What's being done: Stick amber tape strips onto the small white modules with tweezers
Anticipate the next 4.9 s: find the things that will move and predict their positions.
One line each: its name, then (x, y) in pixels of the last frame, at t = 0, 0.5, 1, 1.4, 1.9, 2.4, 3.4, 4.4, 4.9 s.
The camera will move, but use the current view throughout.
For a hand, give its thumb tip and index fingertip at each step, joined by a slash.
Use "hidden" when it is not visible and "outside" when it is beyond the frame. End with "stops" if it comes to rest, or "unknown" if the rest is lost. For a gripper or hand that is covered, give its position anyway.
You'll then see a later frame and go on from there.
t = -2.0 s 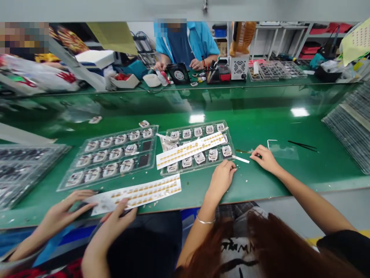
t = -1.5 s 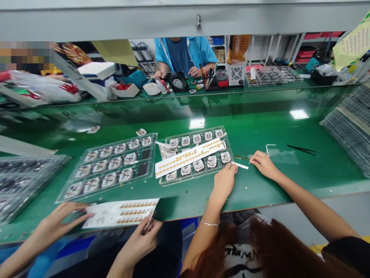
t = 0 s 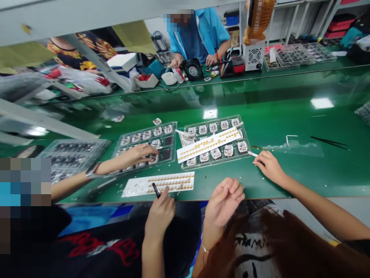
left hand: (204, 192)/(208, 199) (226, 204)/(225, 206) (234, 186)/(235, 181) (239, 179)/(240, 178) (236, 181)/(238, 182) (239, 182)/(238, 183) (237, 182)/(236, 183) (241, 186)/(240, 188) (242, 187)/(242, 189)
right hand: (254, 161)/(255, 164) (254, 160)/(254, 164) (255, 159)/(254, 164) (254, 159)/(253, 164) (254, 160)/(253, 163) (254, 160)/(253, 164) (256, 168)/(258, 173) (265, 174)/(266, 177) (264, 177)/(264, 180)

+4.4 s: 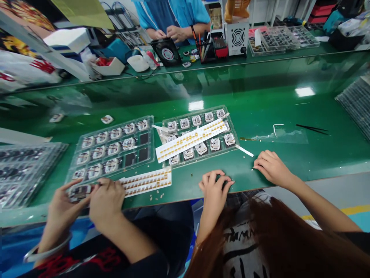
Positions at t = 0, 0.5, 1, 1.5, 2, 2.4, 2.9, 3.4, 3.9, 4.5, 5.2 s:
narrow white paper strip: (245, 151) (245, 151) (244, 152) (241, 149) (243, 151) (242, 150) (241, 150) (241, 149) (241, 150) (235, 151) (235, 151)
left hand: (230, 181)/(229, 183) (231, 182)/(231, 184) (232, 180)/(233, 181) (230, 188)/(231, 189) (228, 187)/(229, 189) (226, 185)/(227, 185) (230, 188)/(232, 189) (230, 189)/(232, 190) (230, 189)/(232, 191) (221, 168)/(226, 166) (212, 173)/(216, 177)
right hand: (253, 166)/(254, 169) (252, 170)/(253, 173) (247, 165)/(247, 168) (245, 157)/(245, 157) (247, 158)/(248, 160) (244, 157)/(244, 160) (246, 155)/(243, 158) (245, 156)/(244, 159) (245, 156)/(244, 159) (233, 164)/(225, 170) (236, 168)/(229, 164)

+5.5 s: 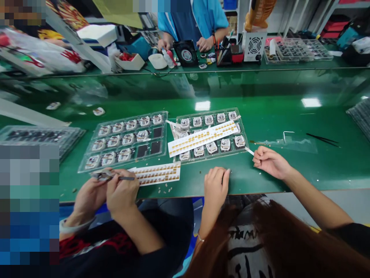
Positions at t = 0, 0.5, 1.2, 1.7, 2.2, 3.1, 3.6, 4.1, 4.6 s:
left hand: (227, 171)/(229, 177) (227, 168)/(231, 167) (229, 169)/(227, 165) (228, 173)/(228, 176) (162, 97)/(160, 98) (231, 171)/(228, 172) (227, 172)/(226, 174) (223, 173)/(219, 173) (225, 172)/(224, 172)
right hand: (258, 159)/(264, 157) (250, 156)/(253, 157) (243, 147)/(238, 161) (244, 156)/(232, 171) (255, 146)/(255, 157) (252, 160)/(252, 163) (251, 161)/(253, 163) (233, 171)/(234, 171) (234, 169)/(234, 171)

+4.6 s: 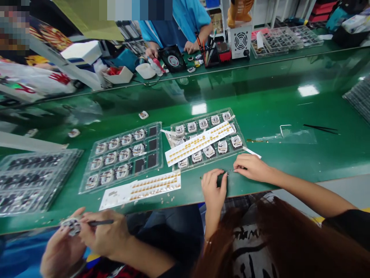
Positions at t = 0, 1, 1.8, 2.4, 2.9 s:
left hand: (225, 174)/(224, 174) (224, 180)/(224, 179) (126, 184)/(122, 182) (228, 179)/(229, 179) (223, 181)/(224, 182)
right hand: (233, 171)/(234, 172) (261, 172)/(261, 173) (259, 169)/(261, 172) (261, 165)/(263, 167) (258, 169)/(260, 172)

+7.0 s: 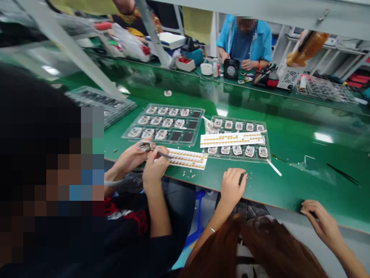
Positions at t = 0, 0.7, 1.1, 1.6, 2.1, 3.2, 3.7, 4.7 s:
black tweezers: (342, 174) (342, 174) (342, 174) (350, 167) (358, 160) (288, 131) (252, 144) (277, 139)
clear plastic film strip: (312, 173) (312, 173) (312, 173) (312, 173) (311, 163) (294, 189) (286, 188) (286, 188)
clear tray of white modules: (237, 140) (237, 140) (237, 140) (237, 140) (237, 140) (237, 140) (237, 140) (239, 127)
white sheet of amber tape strips: (232, 140) (232, 140) (232, 140) (232, 140) (232, 140) (232, 140) (232, 140) (233, 125)
left hand: (245, 175)/(245, 174) (246, 177)/(246, 174) (249, 178)/(247, 173) (256, 175)/(256, 170) (292, 168)/(287, 154) (298, 222)/(295, 198) (222, 199)/(225, 192) (225, 141)/(225, 140)
right hand: (304, 211)/(302, 212) (254, 169)/(249, 170) (256, 168)/(252, 169) (328, 169)/(325, 162) (354, 164)/(345, 162) (281, 129)/(277, 130) (241, 148)/(241, 148) (271, 142)/(272, 140)

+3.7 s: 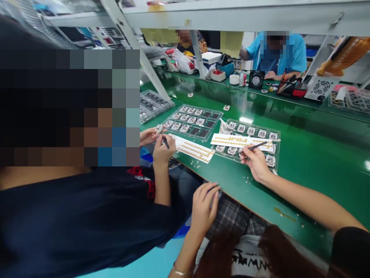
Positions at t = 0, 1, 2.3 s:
black tweezers: (254, 147) (285, 147) (294, 155)
clear tray of white modules: (247, 145) (249, 131) (252, 131)
white sheet of amber tape strips: (242, 143) (244, 129) (247, 130)
left hand: (216, 195)/(221, 189) (235, 142)/(235, 142) (267, 178)/(271, 180)
right hand: (243, 149)/(244, 150) (280, 150)/(282, 149) (287, 154)/(289, 155)

